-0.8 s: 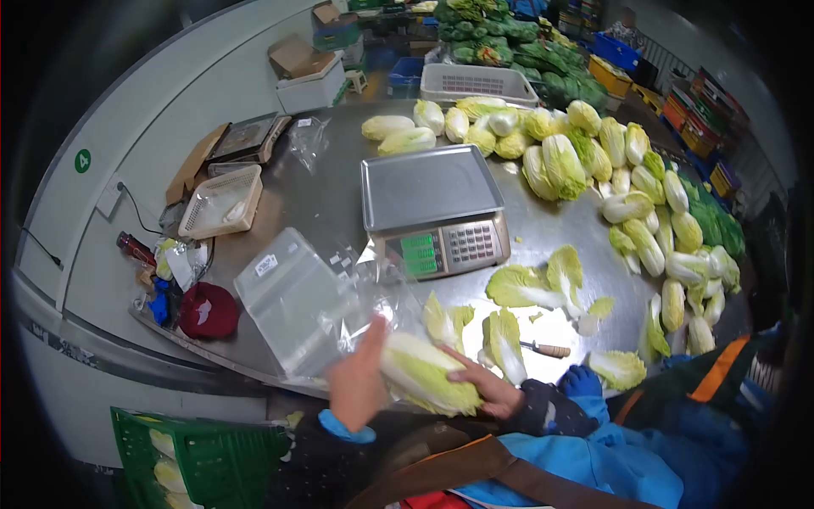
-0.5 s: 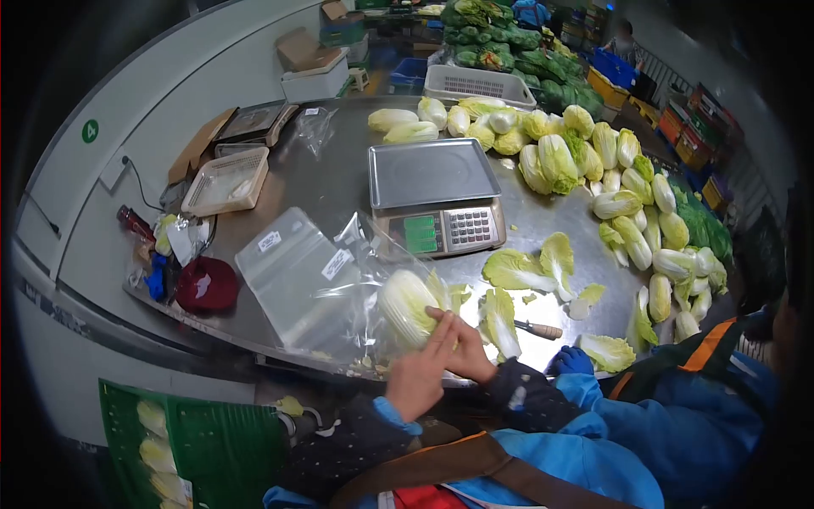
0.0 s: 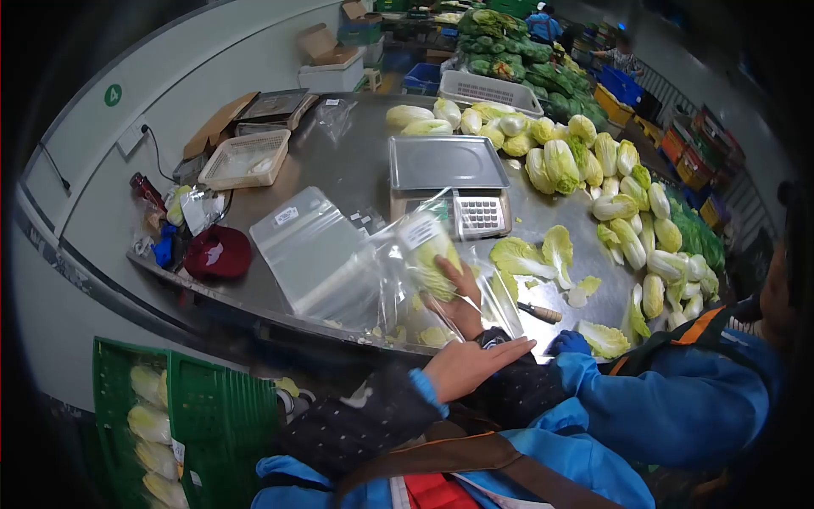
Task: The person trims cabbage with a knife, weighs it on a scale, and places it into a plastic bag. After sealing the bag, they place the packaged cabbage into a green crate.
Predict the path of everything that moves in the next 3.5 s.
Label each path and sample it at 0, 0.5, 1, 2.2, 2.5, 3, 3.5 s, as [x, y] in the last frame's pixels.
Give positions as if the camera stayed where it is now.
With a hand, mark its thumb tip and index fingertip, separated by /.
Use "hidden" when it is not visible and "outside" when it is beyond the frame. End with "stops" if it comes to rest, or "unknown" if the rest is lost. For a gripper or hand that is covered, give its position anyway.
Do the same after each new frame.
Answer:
trimmed napa cabbage: [431, 256] [448, 305] [445, 341] [445, 341] [447, 334] [435, 333] [306, 303]
clear plastic bag with label: [436, 265] [450, 320] [440, 347] [448, 354] [447, 339] [435, 336] [306, 300]
left hand: [482, 369]/[526, 340] [452, 404]/[452, 414] [414, 441]/[408, 436] [415, 401]/[430, 389] [418, 388]/[427, 380] [410, 344]/[426, 327] [284, 297]/[275, 282]
right hand: [428, 302]/[441, 263] [440, 330]/[463, 300] [411, 434]/[421, 426] [526, 435]/[519, 415] [472, 378]/[480, 362] [469, 336]/[457, 312] [356, 309]/[345, 277]

